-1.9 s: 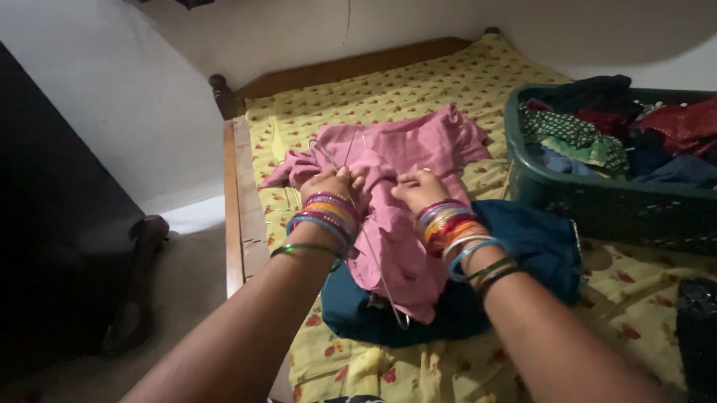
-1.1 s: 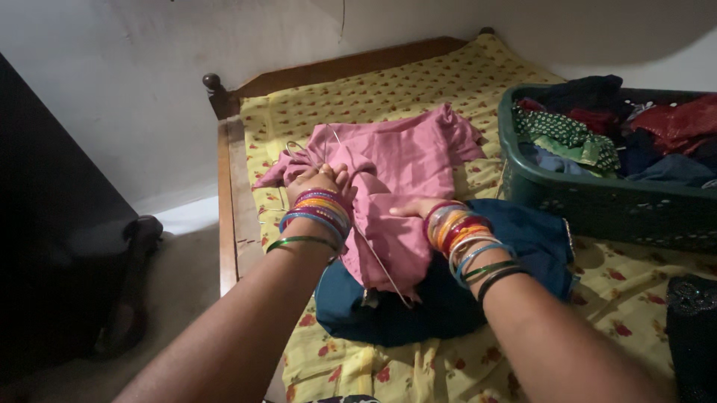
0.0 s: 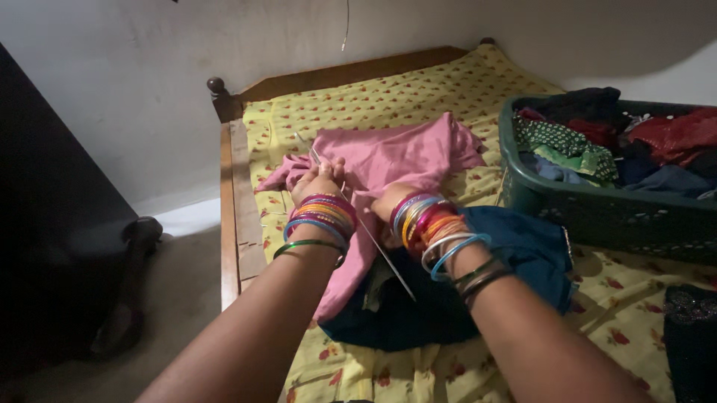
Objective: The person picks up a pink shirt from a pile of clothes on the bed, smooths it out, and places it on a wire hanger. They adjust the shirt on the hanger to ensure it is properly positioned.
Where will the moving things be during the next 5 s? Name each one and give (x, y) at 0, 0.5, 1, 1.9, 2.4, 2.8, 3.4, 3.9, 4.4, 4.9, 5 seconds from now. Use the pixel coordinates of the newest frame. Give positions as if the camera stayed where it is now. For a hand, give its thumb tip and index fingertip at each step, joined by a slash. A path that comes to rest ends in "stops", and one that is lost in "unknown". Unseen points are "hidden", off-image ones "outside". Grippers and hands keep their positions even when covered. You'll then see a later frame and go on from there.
pink shirt: (365, 190) (357, 195) (351, 196) (347, 197) (348, 211) (347, 204) (347, 206) (357, 210) (356, 224) (353, 206) (357, 211)
wire hanger: (353, 215) (342, 184) (338, 168) (364, 179) (359, 188) (355, 190) (373, 186) (360, 173) (347, 188) (363, 195) (360, 191)
left hand: (315, 167)/(325, 165) (316, 169)/(321, 156) (383, 231)/(319, 185) (318, 250)/(310, 228) (399, 294)/(352, 240) (392, 235)/(368, 221) (369, 244)/(367, 234) (406, 284)/(380, 266) (392, 241)/(383, 228) (309, 205)/(319, 199) (320, 221)/(324, 213)
right hand: (363, 198)/(373, 208) (366, 177)/(363, 196) (364, 172)/(353, 180) (404, 186)/(393, 180) (394, 203)/(386, 202) (392, 200)/(382, 202) (413, 191)/(409, 191) (400, 185)/(396, 178) (394, 188)/(392, 185) (412, 194)/(414, 193) (410, 193)/(413, 192)

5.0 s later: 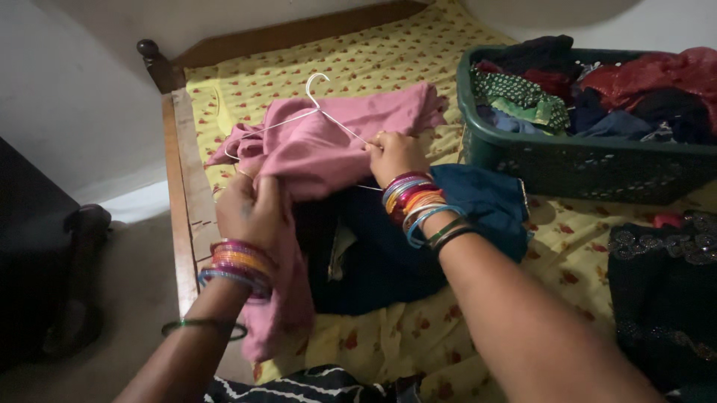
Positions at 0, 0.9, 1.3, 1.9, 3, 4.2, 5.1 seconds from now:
pink shirt: (311, 166) (323, 193) (306, 191) (305, 193) (290, 195) (293, 185) (295, 181)
wire hanger: (314, 146) (276, 143) (244, 136) (241, 136) (278, 112) (269, 120) (283, 135)
left hand: (270, 177)/(275, 169) (295, 207)/(276, 195) (285, 194)/(213, 174) (231, 152)/(201, 176) (193, 158)/(175, 173) (334, 192)/(301, 155) (297, 163)/(291, 157)
right hand: (366, 145)/(369, 143) (331, 145)/(329, 146) (311, 136)/(304, 137) (317, 130)/(307, 131) (352, 112)/(348, 112) (326, 120)/(324, 120) (334, 130)/(335, 130)

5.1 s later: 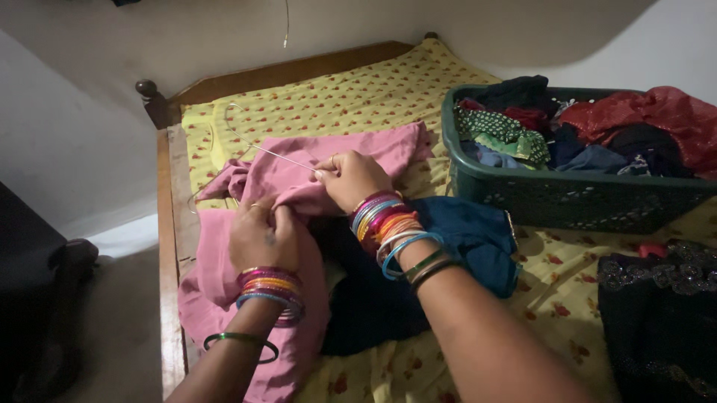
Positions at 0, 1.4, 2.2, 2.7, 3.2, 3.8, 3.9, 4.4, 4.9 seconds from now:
pink shirt: (280, 224) (283, 232) (270, 215) (257, 204) (255, 200) (254, 194) (255, 193) (254, 195) (261, 196)
wire hanger: (269, 179) (253, 179) (254, 132) (249, 139) (254, 156) (255, 153) (254, 151) (261, 154) (260, 143)
left hand: (282, 207)/(277, 200) (340, 242)/(342, 246) (324, 182)/(326, 163) (339, 197)/(336, 183) (359, 219)/(335, 185) (342, 205)/(337, 181) (342, 207)/(337, 182) (348, 211)/(351, 187) (321, 194)/(304, 173)
right hand: (319, 173)/(320, 172) (298, 176)/(297, 177) (307, 125)/(307, 128) (318, 149)/(312, 156) (315, 165)/(311, 171) (314, 161)/(309, 168) (315, 162)/(311, 168) (324, 161)/(318, 168) (322, 153)/(317, 158)

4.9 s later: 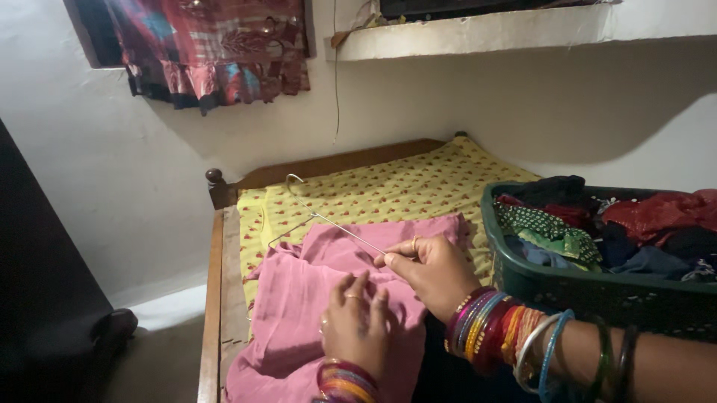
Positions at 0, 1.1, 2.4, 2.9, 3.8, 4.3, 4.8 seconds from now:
pink shirt: (325, 297) (320, 305) (312, 293) (308, 295) (310, 279) (312, 275) (313, 265)
wire hanger: (330, 249) (328, 250) (317, 244) (322, 234) (327, 197) (333, 194) (335, 184)
left hand: (381, 296)/(363, 274) (372, 249)/(367, 223) (408, 310)/(351, 262) (379, 279)/(343, 251) (399, 301)/(359, 255) (369, 260)/(334, 221) (383, 268)/(336, 223)
right hand: (387, 260)/(381, 263) (398, 247)/(401, 269) (369, 232)/(376, 249) (373, 226)/(376, 240) (374, 193)/(375, 208) (374, 189)/(373, 201) (373, 181)/(371, 191)

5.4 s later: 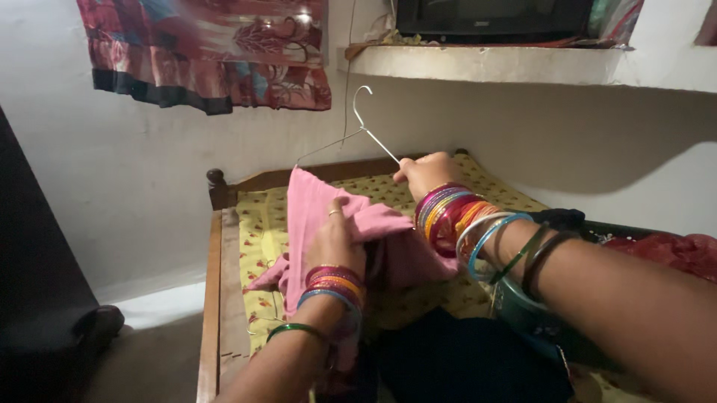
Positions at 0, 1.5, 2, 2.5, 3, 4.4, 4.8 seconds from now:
pink shirt: (336, 241) (353, 282) (343, 268) (340, 264) (334, 259) (338, 276) (324, 280)
wire hanger: (364, 170) (360, 204) (360, 186) (381, 185) (380, 185) (345, 201) (344, 228)
left hand: (343, 238)/(343, 205) (347, 248)/(324, 231) (406, 293)/(353, 287) (295, 246)/(293, 249) (265, 244)/(265, 237) (303, 254)/(305, 243) (303, 220)/(305, 209)
right hand: (403, 167)/(398, 178) (402, 192)/(401, 204) (392, 180)/(389, 193) (423, 176)/(420, 188) (429, 175)/(426, 186) (402, 197)/(399, 211) (396, 212)/(395, 221)

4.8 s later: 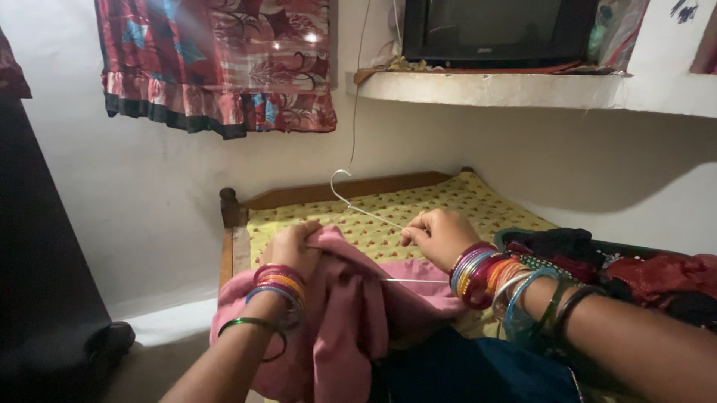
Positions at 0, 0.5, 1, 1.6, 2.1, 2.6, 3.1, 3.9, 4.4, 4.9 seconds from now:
pink shirt: (336, 297) (335, 294) (355, 309) (344, 294) (331, 259) (360, 251) (402, 278) (389, 311) (385, 320) (386, 328)
wire hanger: (356, 246) (352, 260) (355, 241) (365, 230) (405, 211) (446, 188) (429, 196) (383, 206) (383, 217) (387, 227)
left hand: (316, 238)/(319, 227) (334, 226)/(329, 223) (365, 290)/(330, 284) (312, 268)/(299, 259) (308, 202)/(307, 172) (341, 253)/(325, 213) (412, 370)/(395, 314) (336, 255)/(314, 257) (308, 234)/(301, 257) (337, 246)/(319, 250)
right hand: (406, 231)/(405, 240) (402, 243)/(403, 251) (401, 228)/(401, 236) (415, 219)/(414, 228) (453, 206)/(448, 217) (505, 179)/(509, 179) (479, 186)/(480, 188) (457, 197)/(448, 197) (456, 207)/(449, 210) (449, 219)/(446, 226)

